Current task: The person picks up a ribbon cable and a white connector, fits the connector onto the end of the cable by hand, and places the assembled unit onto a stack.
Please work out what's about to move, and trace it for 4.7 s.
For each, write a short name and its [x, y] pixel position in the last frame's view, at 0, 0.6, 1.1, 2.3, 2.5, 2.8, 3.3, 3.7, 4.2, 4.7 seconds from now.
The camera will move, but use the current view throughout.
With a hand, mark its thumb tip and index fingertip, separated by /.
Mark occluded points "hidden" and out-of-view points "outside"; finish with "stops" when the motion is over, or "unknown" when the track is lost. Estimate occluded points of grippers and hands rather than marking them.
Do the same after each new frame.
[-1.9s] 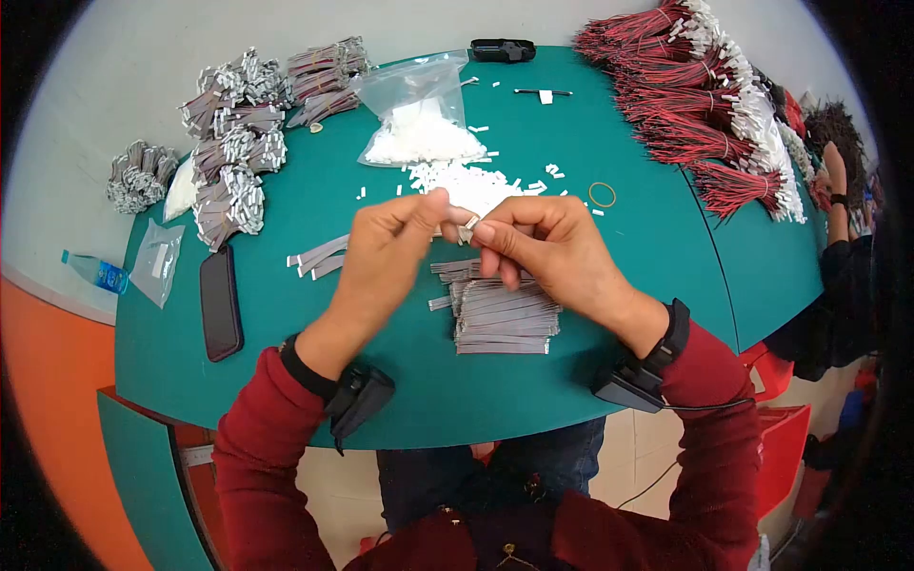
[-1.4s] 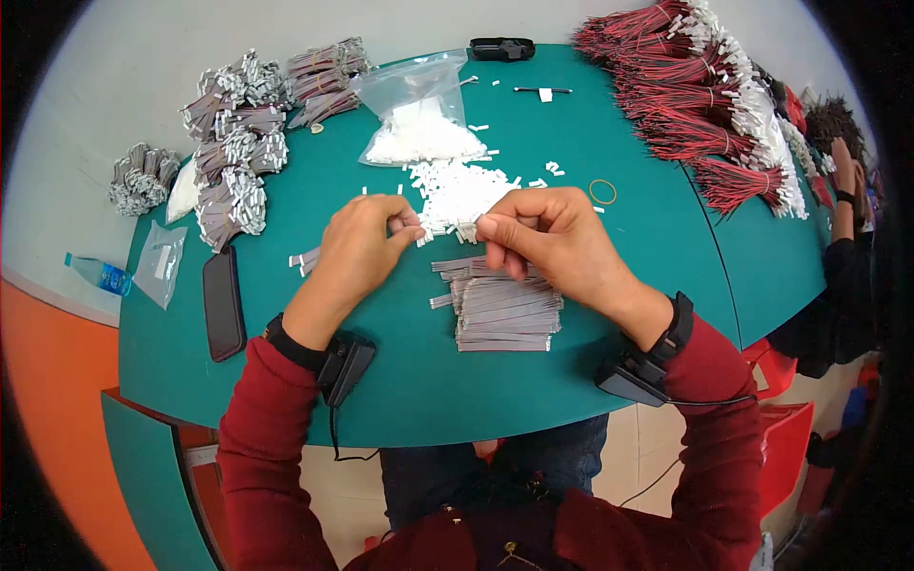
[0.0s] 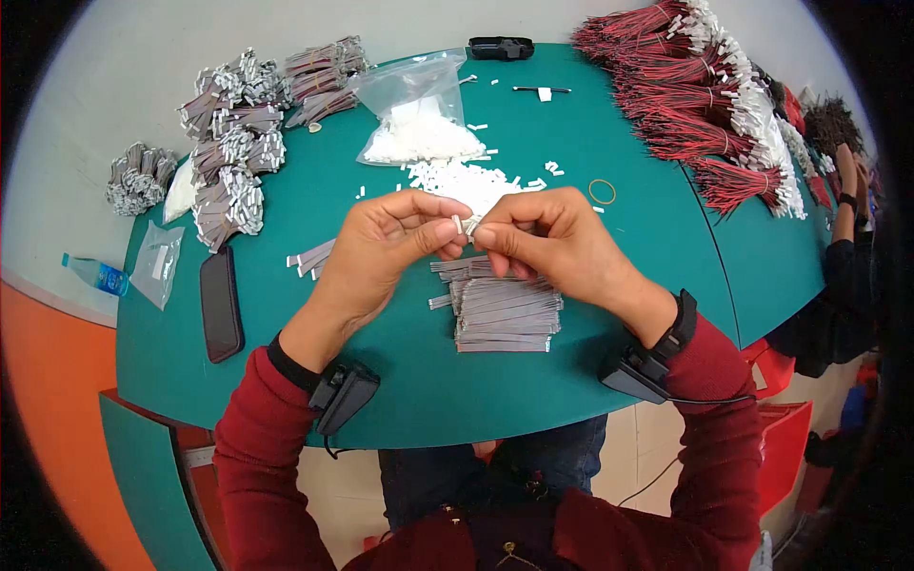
grey ribbon cable: [477, 228] [477, 231] hidden [476, 232] [475, 232] [476, 234] [477, 233] [479, 235] [478, 231] [472, 246]
small white connector: [458, 224] [467, 231] [467, 231] [466, 231] [466, 231] [466, 234] [467, 234] [473, 234] [471, 229] [468, 242]
left hand: [452, 227]/[464, 213] [460, 234]/[475, 212] [457, 231]/[467, 221] [457, 231]/[467, 221] [455, 232]/[467, 221] [456, 233]/[466, 224] [455, 233]/[468, 223] [463, 245]/[468, 226] [462, 228]/[472, 212] [460, 234]/[445, 261]

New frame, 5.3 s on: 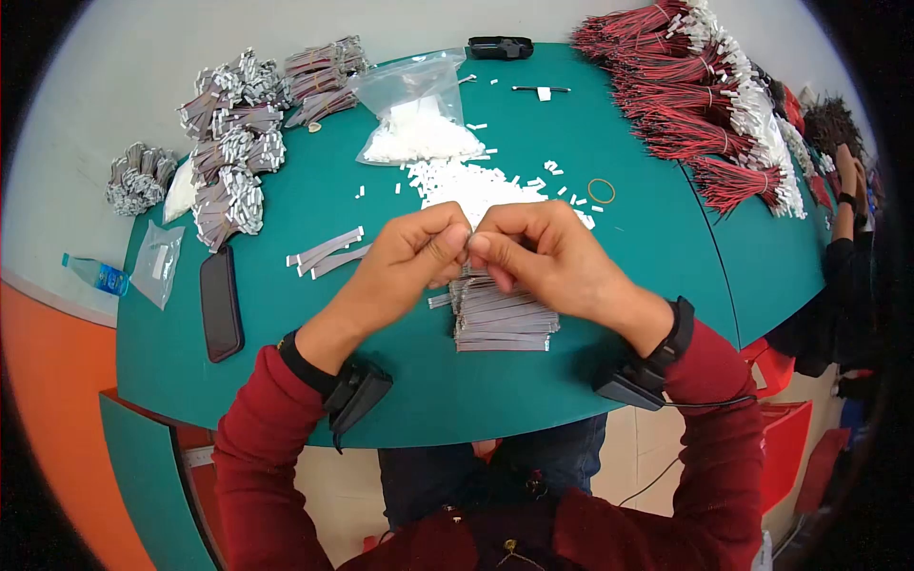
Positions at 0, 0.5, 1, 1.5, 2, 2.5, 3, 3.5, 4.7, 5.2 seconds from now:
grey ribbon cable: [471, 240] [473, 234] [508, 197] [489, 250] [490, 255] [491, 261] [492, 254] [490, 237] [474, 230] [474, 229]
small white connector: [464, 235] [461, 229] [491, 253] hidden hidden hidden hidden hidden hidden hidden
left hand: [464, 229]/[458, 260] [459, 221]/[447, 247] [482, 261]/[480, 256] [459, 221]/[467, 216] [466, 232]/[475, 223] [460, 225]/[473, 217] [461, 222]/[473, 220] [459, 223]/[466, 218] [442, 231]/[447, 204] [442, 219]/[452, 220]
right hand: [478, 245]/[494, 274] [480, 241]/[495, 266] [515, 169]/[504, 183] [477, 232]/[473, 250] [478, 244]/[473, 250] [475, 238]/[472, 255] [477, 235]/[470, 254] [481, 229]/[482, 255] stops

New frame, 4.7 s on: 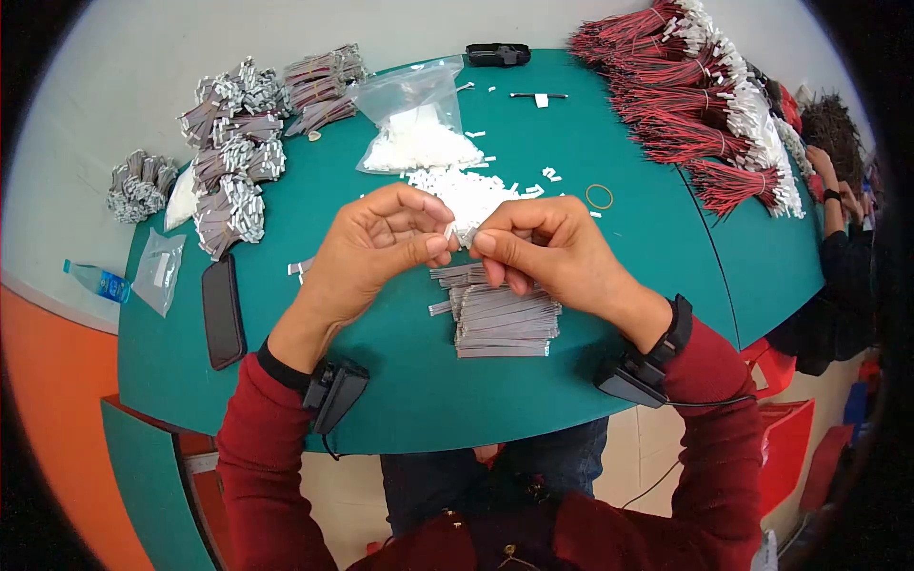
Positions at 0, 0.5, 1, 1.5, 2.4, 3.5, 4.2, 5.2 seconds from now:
grey ribbon cable: [473, 238] [473, 238] [494, 214] [491, 220] [481, 223] [480, 225] [474, 243] [472, 260]
left hand: [442, 240]/[446, 213] [441, 228]/[451, 229] [446, 255]/[449, 238] [453, 247]/[452, 236] [458, 239]/[468, 235] [463, 250]/[467, 229] [452, 245]/[459, 235] [450, 249]/[462, 239]
right hand: [482, 242]/[481, 261] [483, 237]/[484, 259] [497, 215]/[495, 236] [492, 219]/[492, 242] [488, 227]/[487, 246] [487, 229]/[484, 247] [482, 250]/[481, 269] [477, 268]/[482, 284]

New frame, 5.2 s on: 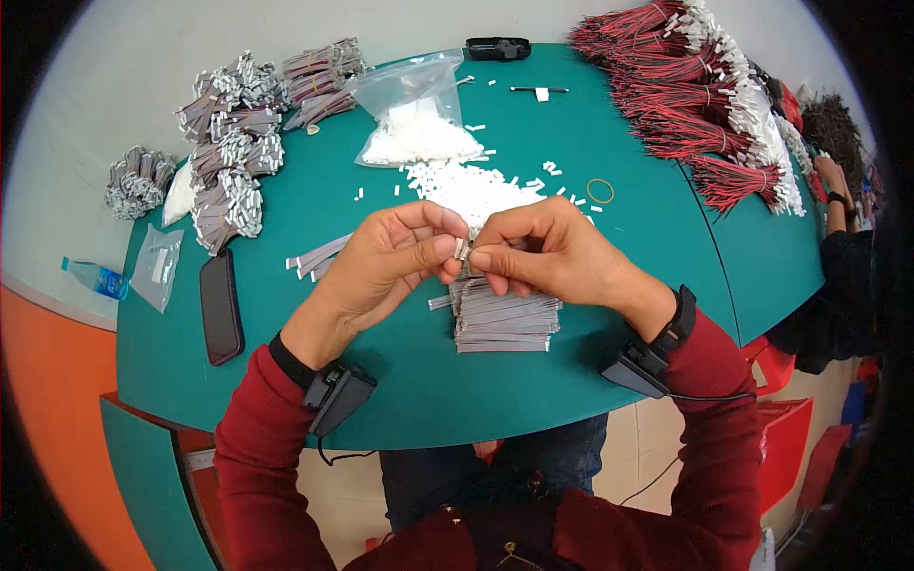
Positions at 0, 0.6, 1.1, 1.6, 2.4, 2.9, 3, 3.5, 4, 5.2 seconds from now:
left hand: [450, 242]/[463, 232] [454, 244]/[466, 235] [452, 242]/[466, 238] [452, 240]/[466, 238] [453, 241]/[467, 240] [454, 242]/[468, 241] [456, 243]/[470, 239] [464, 246]/[468, 237] [444, 210]/[454, 236] [462, 226]/[458, 262]

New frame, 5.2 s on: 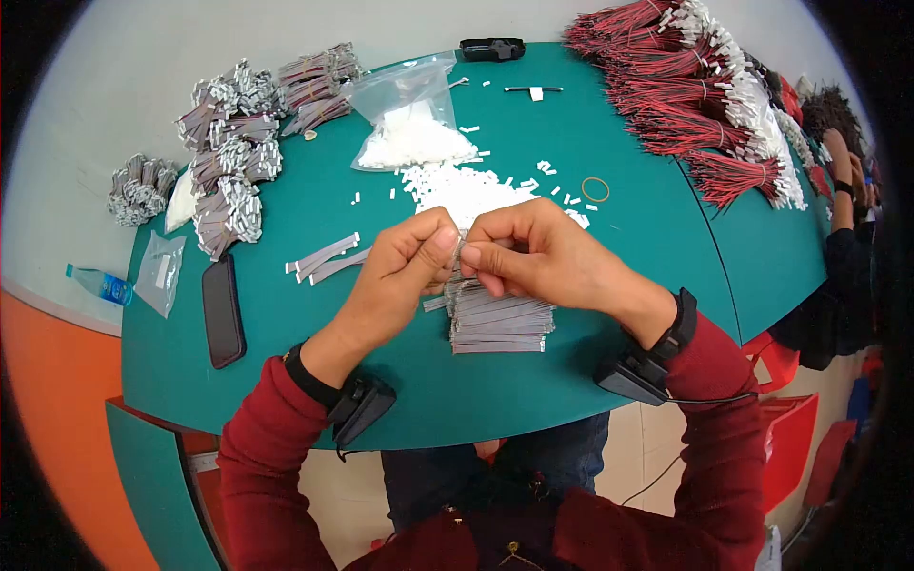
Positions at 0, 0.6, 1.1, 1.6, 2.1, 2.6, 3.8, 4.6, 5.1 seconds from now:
grey ribbon cable: [464, 247] [463, 247] [442, 239] [331, 242] [326, 256] stops
small white connector: [460, 243] [453, 245] [412, 218] [296, 247] [294, 257] [293, 267] stops
grey ribbon cable: hidden hidden hidden [473, 266] [471, 267] [478, 263] [470, 253] [460, 245] [474, 253]
left hand: [450, 228]/[447, 264] [451, 229]/[441, 264] [408, 199]/[397, 227] [296, 233]/[291, 260] [349, 239]/[330, 252] [459, 266]/[457, 254] [460, 280]/[456, 246] [449, 244]/[447, 241] [443, 235]/[450, 240]
right hand: [468, 256]/[483, 283] [462, 253]/[479, 281] [473, 250]/[489, 278] [503, 262]/[505, 254] [505, 262]/[509, 256] [504, 260]/[506, 255] [489, 251]/[502, 252] [464, 249]/[466, 251] [464, 237]/[459, 248]

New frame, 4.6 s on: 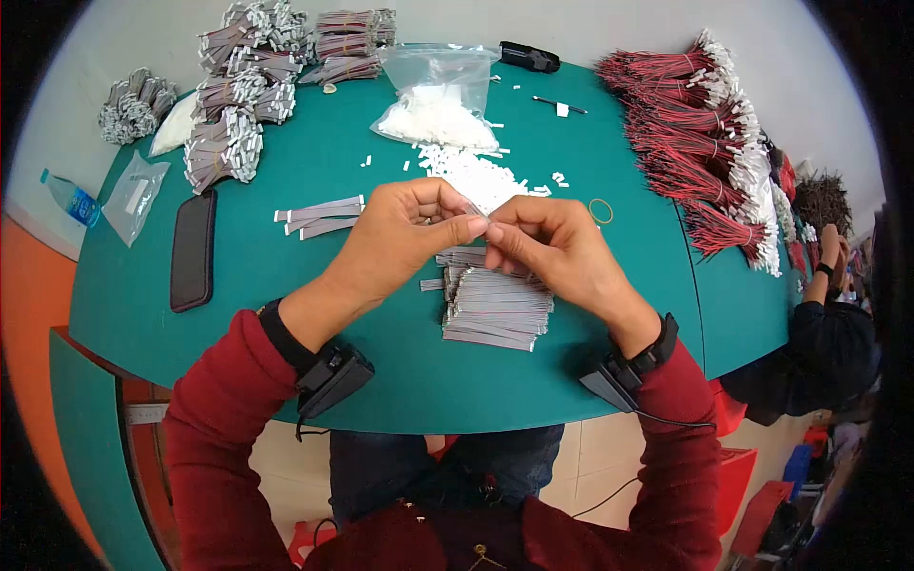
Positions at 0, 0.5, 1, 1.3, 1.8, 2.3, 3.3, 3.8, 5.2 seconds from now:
grey ribbon cable: [488, 228] [503, 239] [503, 238] [499, 242] [497, 245] [497, 246] [509, 251] [506, 256] [499, 233]
left hand: [481, 224]/[476, 221] [478, 214]/[480, 221] [471, 201]/[479, 210] [478, 216]/[483, 210] [474, 209]/[482, 213] [474, 211]/[483, 211] [471, 201]/[485, 216] [476, 216]/[476, 220] [480, 199]/[485, 220]

